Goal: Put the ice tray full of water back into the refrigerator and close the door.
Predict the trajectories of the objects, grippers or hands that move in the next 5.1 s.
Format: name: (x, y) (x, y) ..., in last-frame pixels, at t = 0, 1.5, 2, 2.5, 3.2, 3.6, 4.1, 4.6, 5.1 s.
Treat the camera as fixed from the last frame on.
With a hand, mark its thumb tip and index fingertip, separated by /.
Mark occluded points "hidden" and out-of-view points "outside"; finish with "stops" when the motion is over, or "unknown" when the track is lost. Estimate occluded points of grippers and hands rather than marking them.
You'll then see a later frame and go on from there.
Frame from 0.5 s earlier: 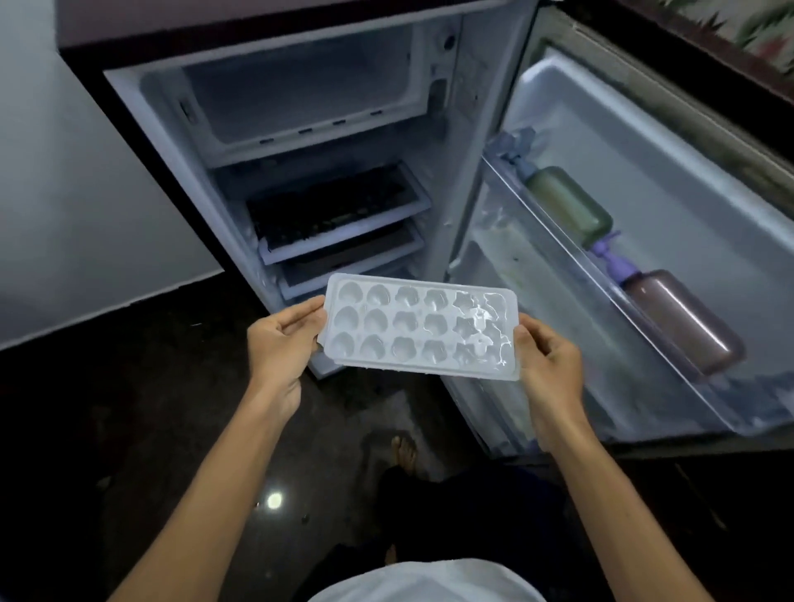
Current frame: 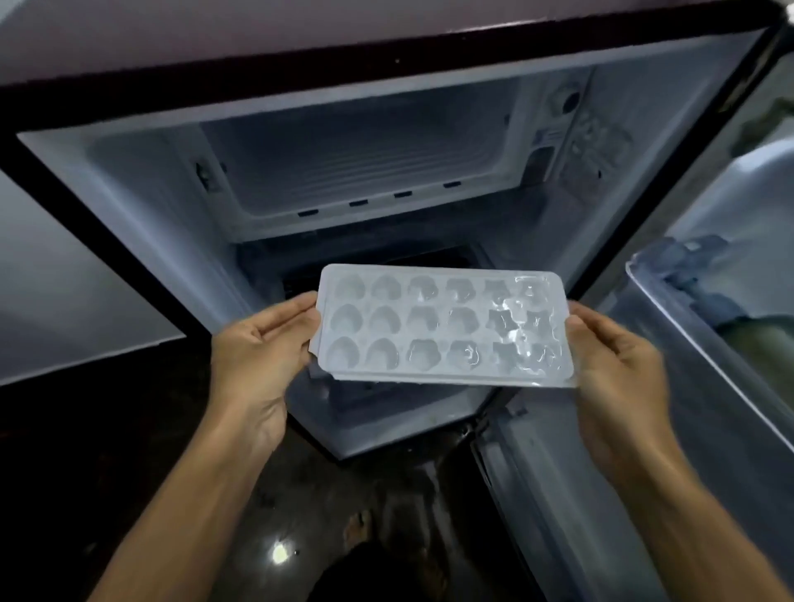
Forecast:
white plastic ice tray: (443, 324) hidden hidden (351, 144) stops
maroon refrigerator door: (695, 385) (695, 385) (695, 385) (695, 385) (695, 385) (695, 385) (657, 361) (624, 370) (622, 395)

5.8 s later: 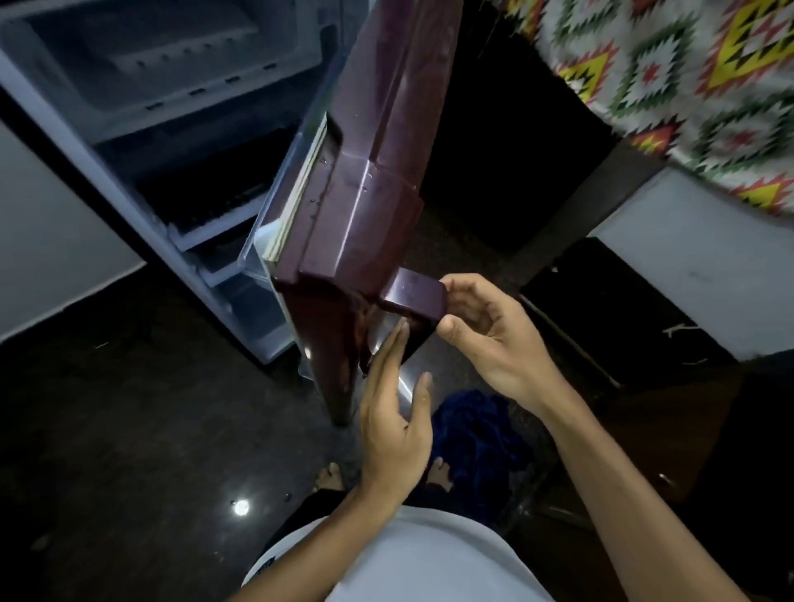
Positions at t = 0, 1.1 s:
maroon refrigerator door: (351, 205) (308, 141)
left hand: (426, 373)/(405, 327) (163, 249)/(162, 242)
right hand: (430, 315)/(430, 290) (167, 222)/(169, 208)

